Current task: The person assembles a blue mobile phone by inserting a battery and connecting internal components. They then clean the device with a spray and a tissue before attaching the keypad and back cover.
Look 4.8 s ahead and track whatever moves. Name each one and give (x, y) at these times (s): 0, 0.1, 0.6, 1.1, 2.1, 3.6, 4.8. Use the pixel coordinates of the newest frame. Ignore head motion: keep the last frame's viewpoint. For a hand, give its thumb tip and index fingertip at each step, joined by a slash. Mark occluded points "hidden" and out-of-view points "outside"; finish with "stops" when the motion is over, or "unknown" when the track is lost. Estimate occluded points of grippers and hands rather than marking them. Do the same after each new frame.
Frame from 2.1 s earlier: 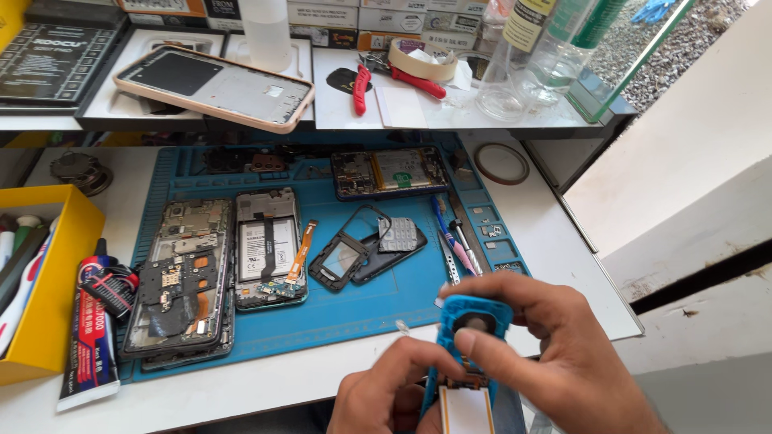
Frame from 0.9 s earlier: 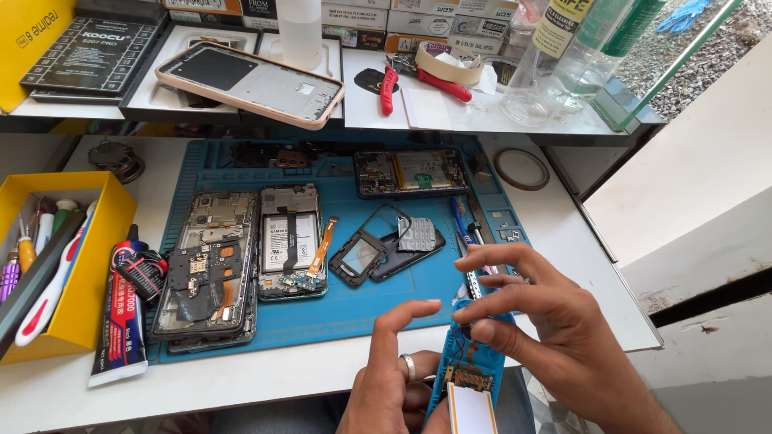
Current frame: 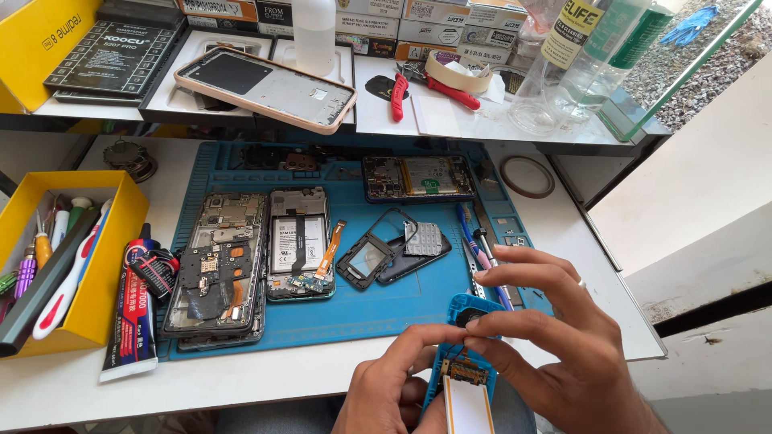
left hand: (450, 389)/(457, 329) (445, 390)/(455, 333) (442, 387)/(449, 345) (439, 391)/(447, 363) (444, 388)/(466, 348) (447, 393)/(478, 369) (449, 382)/(454, 313)
right hand: (468, 347)/(475, 332) (467, 350)/(479, 335) (461, 364)/(477, 351) (476, 363)/(469, 348) (478, 340)/(476, 322) (487, 349)/(490, 327) (480, 315)/(481, 295)

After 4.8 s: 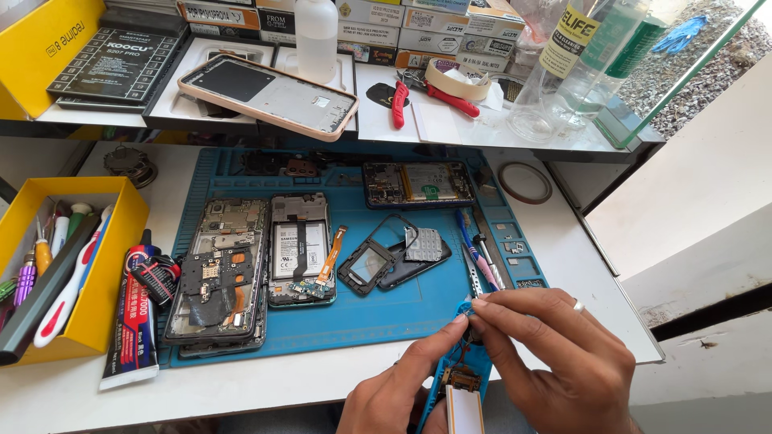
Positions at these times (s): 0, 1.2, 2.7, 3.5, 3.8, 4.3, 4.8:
blue mobile phone: (462, 371) (454, 379) (409, 329) (400, 319) (399, 321) (396, 323) (367, 296)
left hand: (449, 386)/(454, 317) (439, 389)/(441, 323) (401, 330)/(413, 283) (392, 327)/(402, 283) (391, 332)/(403, 285) (391, 335)/(403, 296) (362, 306)/(345, 252)
right hand: (480, 319)/(480, 299) (474, 333)/(469, 310) (430, 283)/(422, 279) (429, 285)/(421, 285) (427, 288)/(422, 287) (418, 296)/(426, 295) (415, 313)/(435, 260)

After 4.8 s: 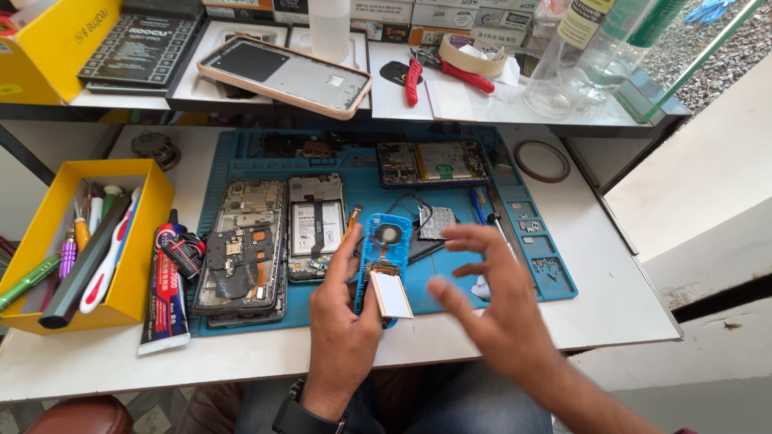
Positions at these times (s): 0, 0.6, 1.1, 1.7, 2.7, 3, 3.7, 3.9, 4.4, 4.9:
blue mobile phone: (384, 268) (399, 284) (400, 284) (386, 266) (396, 275) (396, 273) (396, 283) stops
small black adhesive sheet: (480, 288) (480, 288) (480, 288) hidden (494, 276) (479, 244) (408, 254) (406, 254) stops
left hand: (379, 277)/(361, 226) (399, 291)/(398, 255) (400, 292)/(400, 257) (376, 277)/(366, 220) (385, 282)/(387, 231) stops
right hand: (431, 283)/(450, 232) (425, 271)/(434, 252) (421, 272)/(428, 245) (431, 312)/(431, 299) (502, 274)/(503, 275) (502, 246)/(497, 249) (421, 285)/(418, 268) (420, 288)/(417, 270) (419, 286)/(415, 273) (428, 283)/(417, 274)

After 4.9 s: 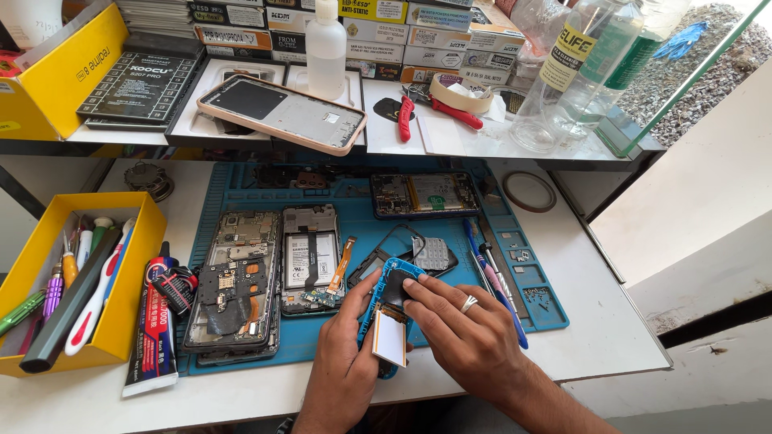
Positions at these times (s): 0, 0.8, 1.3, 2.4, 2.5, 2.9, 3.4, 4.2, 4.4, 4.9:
right hand: (423, 313)/(412, 304) (424, 316)/(410, 310) (428, 324)/(409, 310) (412, 341)/(411, 270) (408, 341)/(428, 251) (418, 319)/(425, 298) (405, 330)/(412, 278) (402, 384)/(378, 310) (409, 361)/(391, 285) (411, 372)/(386, 293)

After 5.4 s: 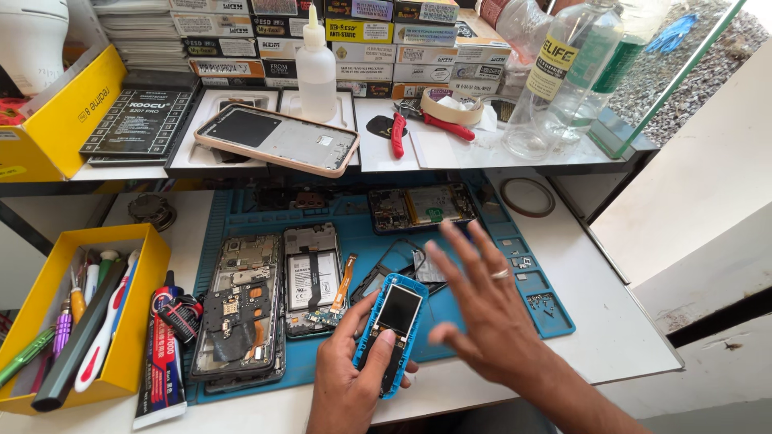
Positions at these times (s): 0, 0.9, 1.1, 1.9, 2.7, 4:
blue mobile phone: (388, 334) hidden hidden (401, 300) (396, 320) (386, 336)
white tissue: (478, 116) hidden hidden hidden (454, 86) (407, 306)
right hand: (432, 322)/(428, 260) (456, 161)/(453, 154) (476, 100)/(461, 91) (463, 97)/(448, 76) (451, 50)/(443, 52) (415, 333)/(399, 323)

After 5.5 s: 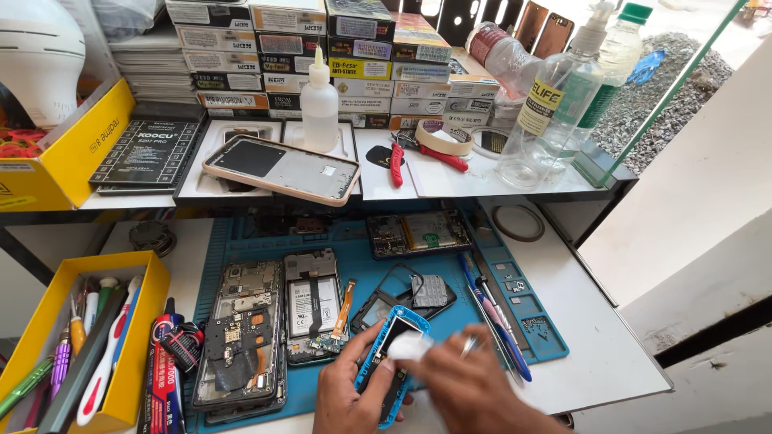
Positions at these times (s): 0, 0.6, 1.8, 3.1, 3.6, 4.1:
white tissue: (410, 348) (412, 332) (457, 338) (419, 383) (412, 377) (448, 233)
right hand: (433, 358)/(407, 346) (433, 355)/(405, 333) (461, 317)/(434, 263) (414, 342)/(424, 339) (403, 335)/(413, 332) (447, 200)/(450, 201)

